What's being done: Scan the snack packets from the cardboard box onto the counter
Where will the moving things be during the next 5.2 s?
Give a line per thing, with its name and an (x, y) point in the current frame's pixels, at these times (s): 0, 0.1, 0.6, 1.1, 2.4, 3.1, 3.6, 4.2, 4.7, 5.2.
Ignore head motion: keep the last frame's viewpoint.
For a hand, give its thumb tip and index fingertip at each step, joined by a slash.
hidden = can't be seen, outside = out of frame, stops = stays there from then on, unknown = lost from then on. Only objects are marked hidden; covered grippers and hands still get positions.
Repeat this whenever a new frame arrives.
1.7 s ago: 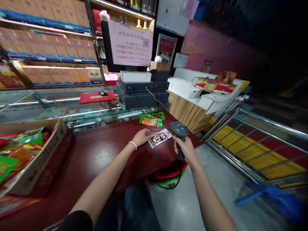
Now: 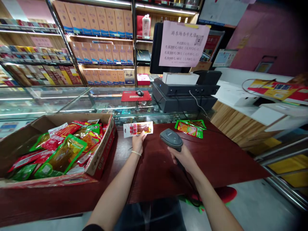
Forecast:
gray handheld barcode scanner: (172, 140) (172, 140) (179, 137) (159, 130) (219, 137) (221, 137) (202, 135) (163, 143) (159, 145) (168, 135)
white snack packet with red lettering: (138, 129) (138, 129) (144, 122) (84, 106) (84, 126) stops
small orange and red snack packet: (188, 129) (188, 129) (188, 129) (188, 129) (188, 129) (190, 130) (158, 128) (134, 128) (133, 128) (139, 127)
left hand: (145, 131)/(143, 130) (145, 131)/(143, 131) (145, 128)/(144, 126) (63, 119)/(69, 113) (185, 133)/(186, 129) (194, 136)/(191, 132) (160, 129)/(159, 127) (135, 130)/(132, 127) (135, 130)/(132, 127) (139, 129)/(136, 127)
right hand: (167, 147)/(171, 148) (167, 147)/(171, 147) (173, 143)/(177, 147) (152, 139)/(155, 140) (213, 141)/(212, 145) (215, 140)/(213, 143) (195, 140)/(194, 143) (160, 151)/(164, 143) (157, 154)/(158, 150) (164, 141)/(166, 144)

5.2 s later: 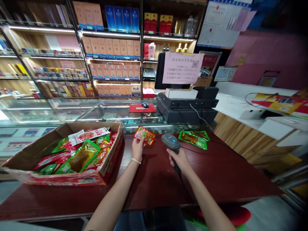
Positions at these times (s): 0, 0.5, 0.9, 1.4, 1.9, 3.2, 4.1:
gray handheld barcode scanner: (171, 142) (157, 134) (152, 134) (184, 137) (229, 149) (205, 145) (170, 150)
small orange and red snack packet: (145, 135) (92, 121) (88, 129) (84, 141) stops
green-edged snack packet: (193, 139) (193, 139) (193, 139) (193, 139) (197, 138) (161, 140) (144, 138)
left hand: (145, 137)/(142, 135) (91, 129)/(93, 120) (90, 136)/(94, 131) (153, 136)/(155, 133) (196, 146)/(199, 141) (160, 141)/(160, 141) (146, 142)/(143, 143)
right hand: (167, 148)/(169, 151) (151, 141)/(152, 145) (147, 140)/(148, 144) (180, 143)/(181, 145) (223, 153)/(224, 158) (199, 149)/(201, 151) (168, 158)/(170, 153)

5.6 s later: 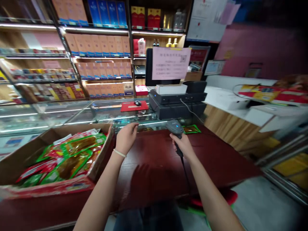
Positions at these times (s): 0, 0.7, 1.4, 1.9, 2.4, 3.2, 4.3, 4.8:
gray handheld barcode scanner: (175, 128) (218, 129) (211, 126) (168, 122) (152, 134) (154, 130) (124, 133) (148, 133)
green-edged snack packet: (191, 129) (188, 129) (181, 142) (140, 139) (137, 138) (137, 138) (81, 142) (72, 148)
left hand: (137, 127)/(139, 125) (191, 136)/(190, 129) (174, 143)/(174, 142) (141, 141)/(139, 138) (136, 141)/(135, 137) (136, 141)/(134, 137) (78, 143)/(81, 137) (122, 138)/(124, 134)
right hand: (170, 134)/(173, 137) (213, 132)/(213, 136) (206, 128)/(205, 131) (163, 128)/(161, 129) (150, 140)/(152, 135) (150, 136)/(152, 139) (119, 141)/(122, 143) (143, 140)/(144, 141)

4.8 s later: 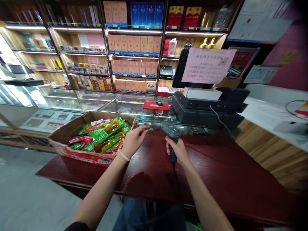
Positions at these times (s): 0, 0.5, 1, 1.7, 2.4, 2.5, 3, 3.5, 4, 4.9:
gray handheld barcode scanner: (171, 132) (154, 129) (155, 127) (183, 134) (191, 133) (200, 131) (207, 132) (187, 134) (161, 128) (180, 133)
green-edged snack packet: (114, 129) (114, 129) (114, 129) (114, 129) (114, 129) (114, 129) (114, 129) (114, 129) (119, 129) (132, 111)
green-edged snack packet: (109, 129) (115, 125) (115, 113) (159, 133) (164, 128) (172, 133) (183, 134) (181, 131) stops
left hand: (147, 132)/(149, 128) (116, 132)/(111, 122) (115, 123)/(114, 115) (158, 139)/(156, 135) (158, 135)/(158, 133) (161, 137)/(164, 135) (177, 141)/(179, 136) (152, 128)/(155, 124) (117, 128)/(115, 125) (133, 116)/(128, 112)
right hand: (166, 138)/(166, 139) (150, 135)/(151, 138) (150, 131)/(151, 134) (180, 139)/(182, 140) (187, 138)/(188, 144) (194, 136)/(194, 140) (201, 134)/(200, 138) (182, 139)/(181, 140) (157, 134)/(157, 135) (175, 137)/(175, 140)

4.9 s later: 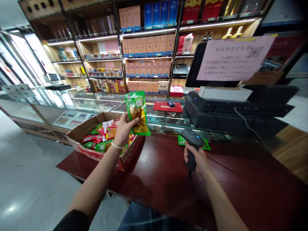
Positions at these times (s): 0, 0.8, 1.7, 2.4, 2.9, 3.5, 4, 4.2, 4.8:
gray handheld barcode scanner: (193, 139) (188, 139) (191, 141) (240, 140) (223, 137) (167, 120) (165, 124) (166, 124) (175, 121)
white snack packet with red lettering: (112, 124) (112, 124) (112, 124) (112, 124) (112, 124) (112, 124) (126, 124) (124, 123) (119, 110)
green-edged snack packet: (138, 114) (162, 140) (159, 135) (195, 142) (197, 143) (193, 145) stops
left hand: (139, 119)/(134, 114) (160, 139)/(165, 140) (160, 139)/(159, 138) (193, 147)/(196, 145) (188, 146)/(193, 143) (128, 122)/(129, 117) (121, 124)/(119, 123) (119, 121)/(119, 122) (117, 112)/(118, 113)
right hand: (186, 145)/(186, 147) (183, 145)/(183, 147) (187, 146)/(190, 150) (229, 141)/(229, 152) (214, 141)/(214, 144) (162, 127)/(163, 130) (160, 131)/(161, 133) (162, 130)/(163, 133) (170, 128)/(170, 131)

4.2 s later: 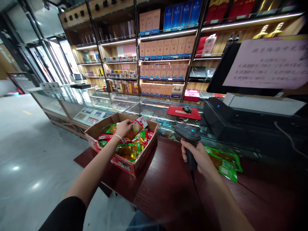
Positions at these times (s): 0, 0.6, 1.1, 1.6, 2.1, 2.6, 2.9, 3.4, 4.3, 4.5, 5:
gray handheld barcode scanner: (187, 133) (200, 132) (238, 132) (215, 136) (201, 149) (210, 148) (271, 140) outside (214, 131) (189, 133) (176, 137)
white snack packet with red lettering: (138, 126) (135, 113) (181, 123) (175, 146) (173, 141) (173, 141) (185, 142) (223, 163) (223, 167) stops
left hand: (133, 124)/(133, 124) (134, 115)/(134, 115) (175, 125)/(176, 124) (168, 138)/(180, 142) (174, 143)/(171, 140) (174, 143)/(170, 139) (184, 144)/(182, 138) (226, 174)/(228, 169) (159, 134)/(159, 128) (133, 129)/(130, 123) (128, 129)/(127, 126)
right hand: (182, 140)/(182, 143) (193, 140)/(192, 143) (228, 137)/(226, 139) (211, 144)/(214, 147) (203, 160)/(205, 159) (209, 157)/(214, 157) (260, 144)/(261, 150) outside (203, 136)/(203, 137) (181, 140)/(181, 140) (170, 145)/(171, 145)

